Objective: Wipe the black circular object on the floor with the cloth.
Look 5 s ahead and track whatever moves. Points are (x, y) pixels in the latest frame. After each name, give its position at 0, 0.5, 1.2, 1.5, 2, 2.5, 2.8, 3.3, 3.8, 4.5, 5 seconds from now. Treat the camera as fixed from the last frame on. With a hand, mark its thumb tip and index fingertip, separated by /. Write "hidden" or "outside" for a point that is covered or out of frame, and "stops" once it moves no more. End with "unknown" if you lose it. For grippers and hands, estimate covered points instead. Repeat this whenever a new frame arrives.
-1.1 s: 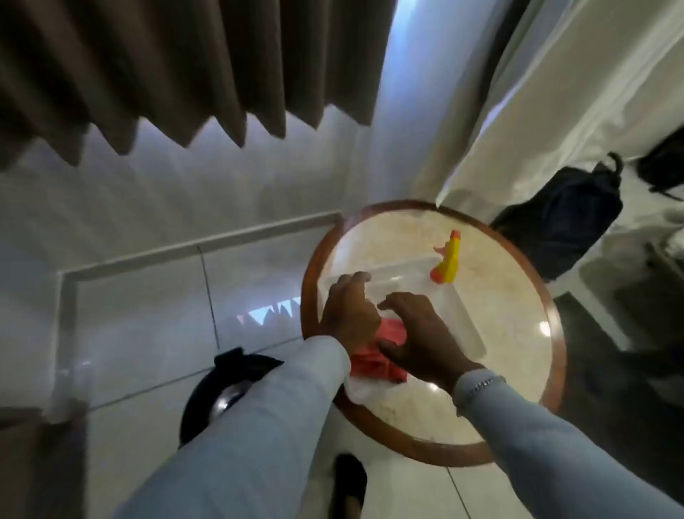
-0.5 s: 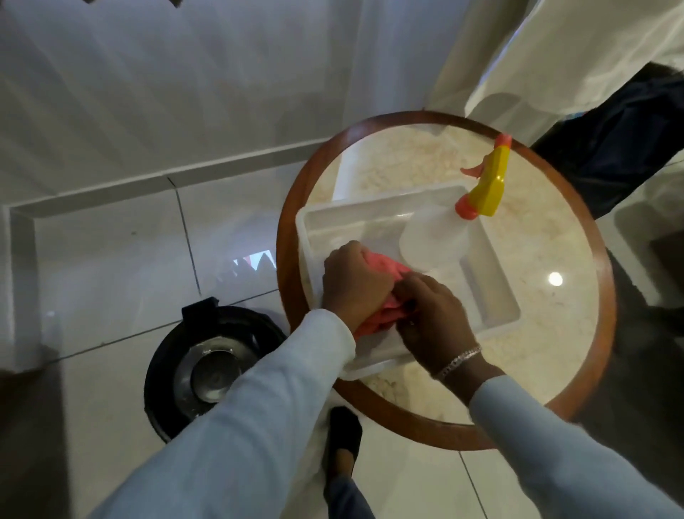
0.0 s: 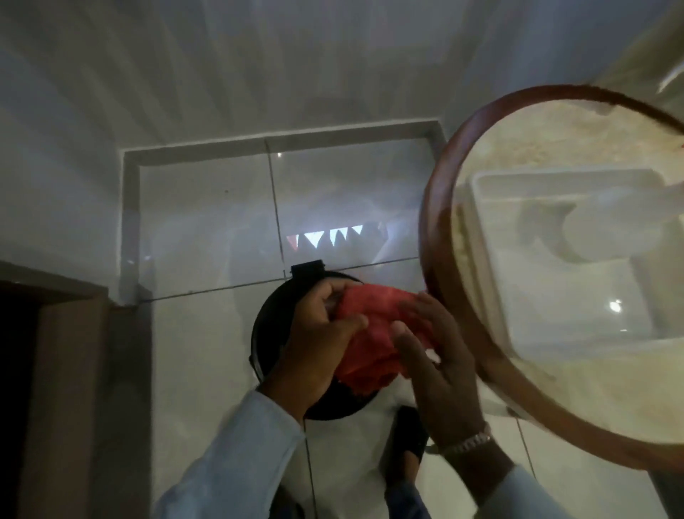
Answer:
red cloth: (376, 334) (332, 329) (312, 303) (324, 329) (320, 318) (309, 343) (320, 317) (313, 330) (307, 347) (339, 372) (318, 377)
left hand: (366, 317)/(364, 285) (301, 391)/(273, 301) (297, 391)/(286, 304) (297, 391)/(285, 304) (298, 389)/(285, 304) (298, 390)/(286, 306) (298, 390)/(287, 305) (298, 391)/(289, 306) (300, 389)/(290, 306) (296, 392)/(289, 306) (291, 395)/(289, 309)
right hand: (389, 323)/(399, 306) (347, 318)/(333, 298) (302, 313)/(314, 287) (314, 342)/(324, 308) (304, 326)/(319, 301) (284, 367)/(292, 336) (304, 325)/(318, 300) (289, 346)/(298, 316) (286, 370)/(291, 337) (320, 388)/(327, 358) (310, 407)/(296, 385)

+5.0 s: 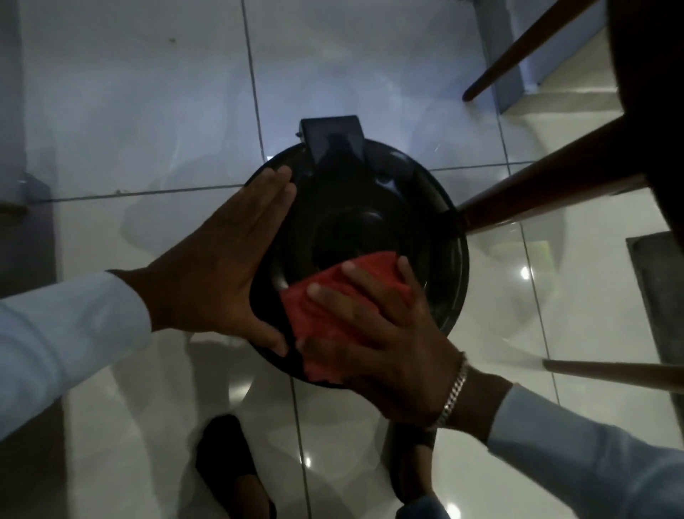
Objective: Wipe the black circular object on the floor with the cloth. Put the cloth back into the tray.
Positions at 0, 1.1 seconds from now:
red cloth: (344, 312) outside
right hand: (329, 363)/(305, 326) outside

